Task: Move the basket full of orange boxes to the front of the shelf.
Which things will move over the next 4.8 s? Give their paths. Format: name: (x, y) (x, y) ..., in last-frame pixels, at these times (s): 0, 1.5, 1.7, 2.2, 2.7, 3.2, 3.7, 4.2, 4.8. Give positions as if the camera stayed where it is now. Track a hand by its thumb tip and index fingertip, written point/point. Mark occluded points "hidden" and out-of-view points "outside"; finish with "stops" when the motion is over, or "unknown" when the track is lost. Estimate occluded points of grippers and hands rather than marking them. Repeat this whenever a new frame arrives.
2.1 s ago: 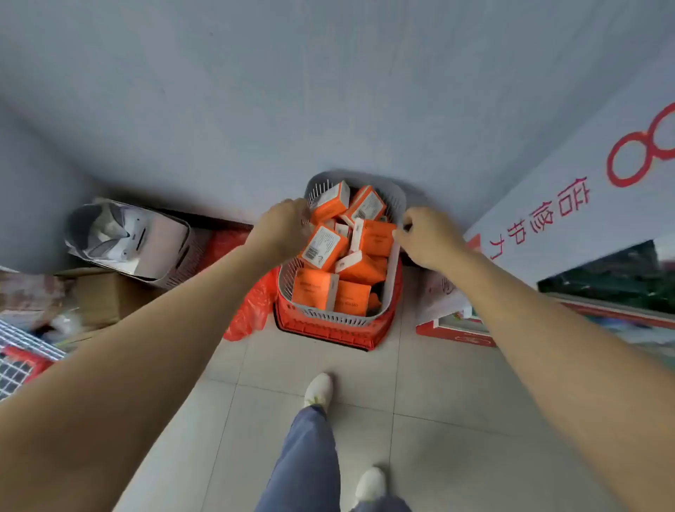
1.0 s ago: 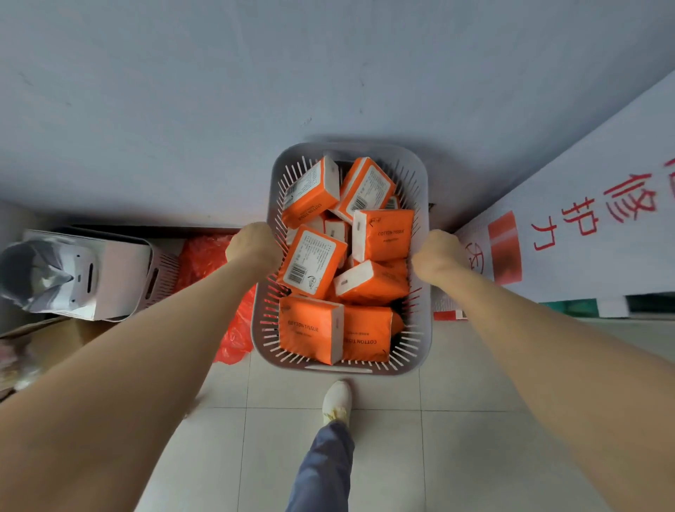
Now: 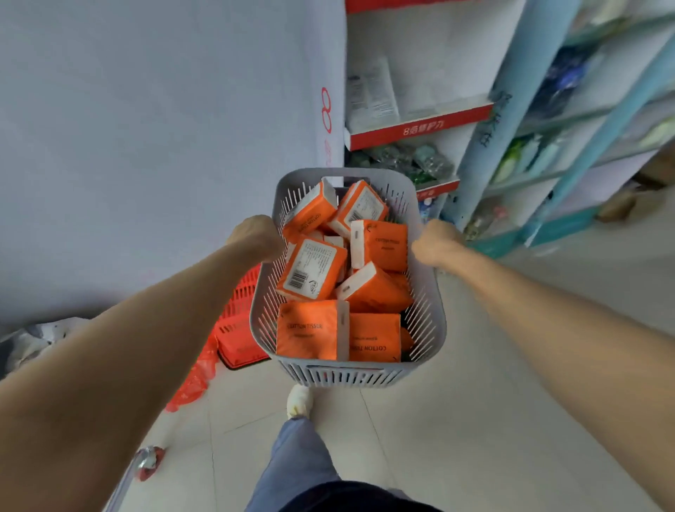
gray plastic basket: (347, 274) outside outside outside outside outside outside outside outside
orange tissue box: (310, 209) outside outside outside outside outside outside outside outside
orange tissue box: (379, 245) outside outside outside outside outside outside outside outside
orange tissue box: (312, 269) outside outside outside outside outside outside outside outside
orange tissue box: (373, 289) outside outside outside outside outside outside outside outside
orange tissue box: (360, 207) outside outside outside outside outside outside outside outside
orange tissue box: (312, 329) outside outside outside outside outside outside outside outside
orange tissue box: (374, 337) outside outside outside outside outside outside outside outside
left hand: (276, 239)/(271, 248) outside outside outside outside outside outside outside outside
right hand: (425, 245)/(423, 249) outside outside outside outside outside outside outside outside

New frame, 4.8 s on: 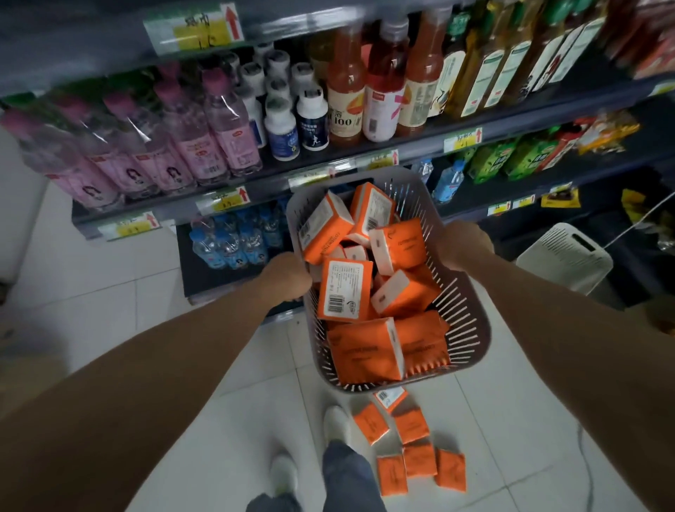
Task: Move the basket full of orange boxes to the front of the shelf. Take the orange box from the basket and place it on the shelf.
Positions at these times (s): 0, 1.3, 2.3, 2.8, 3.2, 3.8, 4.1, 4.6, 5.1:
orange tissue box: (325, 226) (340, 215) (301, 145) outside outside outside outside outside outside
orange tissue box: (399, 246) (399, 248) (395, 151) outside outside outside outside outside outside
orange tissue box: (365, 350) (380, 342) stops
orange tissue box: (423, 341) (434, 332) stops
left hand: (305, 280)/(305, 289) (348, 238)/(358, 203) (291, 122)/(293, 91) outside outside outside outside outside outside
right hand: (449, 237)/(453, 239) (382, 239)/(384, 211) (376, 109)/(381, 101) outside outside outside outside outside outside

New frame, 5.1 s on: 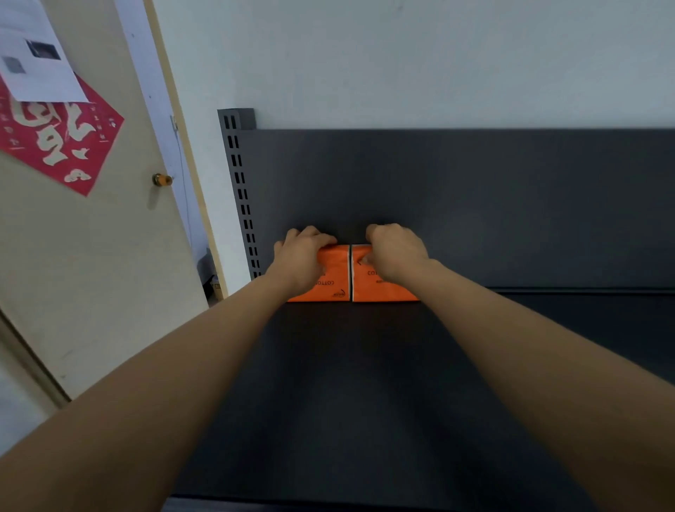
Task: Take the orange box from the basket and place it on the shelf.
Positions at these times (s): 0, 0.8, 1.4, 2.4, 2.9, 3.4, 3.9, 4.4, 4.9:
orange tissue box: outside outside outside outside outside outside outside (402, 374) (485, 299)
orange tissue box: outside outside outside outside outside outside outside (565, 373) (582, 303)
left hand: (323, 264)/(333, 233) (337, 294)/(362, 268) outside outside outside outside outside/(522, 469) (383, 361)/(382, 302) (464, 294)/(458, 259)
right hand: (368, 254)/(373, 246) (404, 288)/(404, 271) outside outside outside outside outside (579, 365)/(591, 331) (599, 279)/(573, 256)

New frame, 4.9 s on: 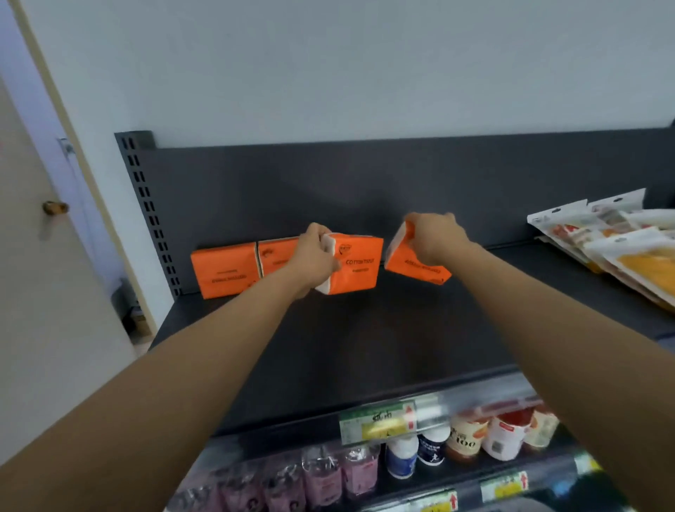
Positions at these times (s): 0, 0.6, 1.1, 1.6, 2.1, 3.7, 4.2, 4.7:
orange tissue box: (352, 263) (369, 255) (359, 250) stops
orange tissue box: (418, 257) (422, 250) (409, 243) stops
left hand: (339, 262)/(333, 237) (346, 250)/(347, 230) (334, 241)/(334, 227) (346, 253)/(337, 224) (357, 264)/(364, 247) unknown
right hand: (422, 238)/(410, 226) (416, 233)/(407, 223) (412, 233)/(401, 216) (410, 237)/(402, 213) (408, 255)/(399, 240) outside outside outside

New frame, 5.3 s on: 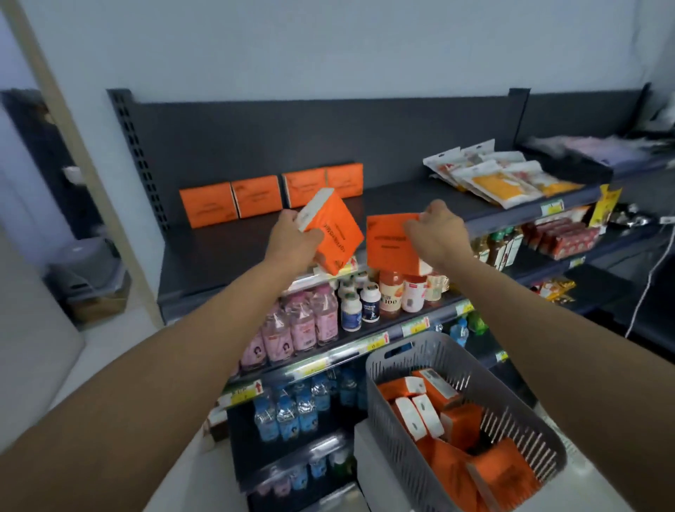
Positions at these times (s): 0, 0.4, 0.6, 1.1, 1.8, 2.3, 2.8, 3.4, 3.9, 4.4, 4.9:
orange tissue box: (331, 230) (231, 217) (206, 220) (217, 212) stops
orange tissue box: (397, 244) (287, 218) (273, 213) (271, 200) (266, 198) (262, 198) stops
left hand: (317, 233)/(309, 220) (222, 229)/(207, 219) (197, 234)/(184, 225) (208, 223)/(198, 220) (208, 218)/(187, 211) (205, 219)/(187, 208) (203, 207)/(194, 195) (362, 292)/(372, 285) (423, 386)/(427, 384) (419, 407)/(423, 396) (409, 405)/(410, 400)
right hand: (413, 218)/(422, 218) (307, 209)/(316, 196) (295, 205)/(298, 188) (286, 186)/(288, 173) (274, 198)/(285, 186) (269, 200)/(281, 197) (277, 193)/(289, 196) (397, 270)/(402, 274) (474, 396)/(474, 392) (501, 449)/(485, 444) (495, 453)/(490, 448)

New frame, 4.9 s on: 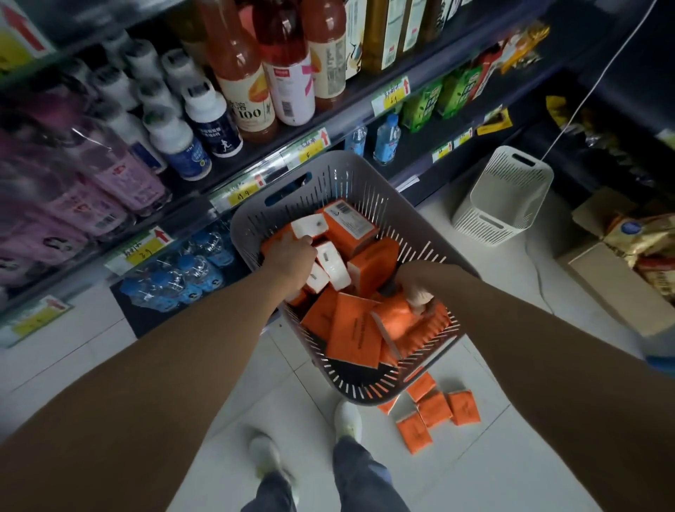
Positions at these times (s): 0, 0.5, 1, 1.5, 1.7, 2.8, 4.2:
orange tissue box: (313, 276) (248, 195) hidden outside outside outside hidden
orange tissue box: (407, 320) (361, 206) hidden hidden outside outside hidden
left hand: (302, 266)/(307, 256) (240, 173)/(211, 184) unknown
right hand: (405, 301)/(403, 290) (380, 186)/(385, 168) outside outside outside outside outside

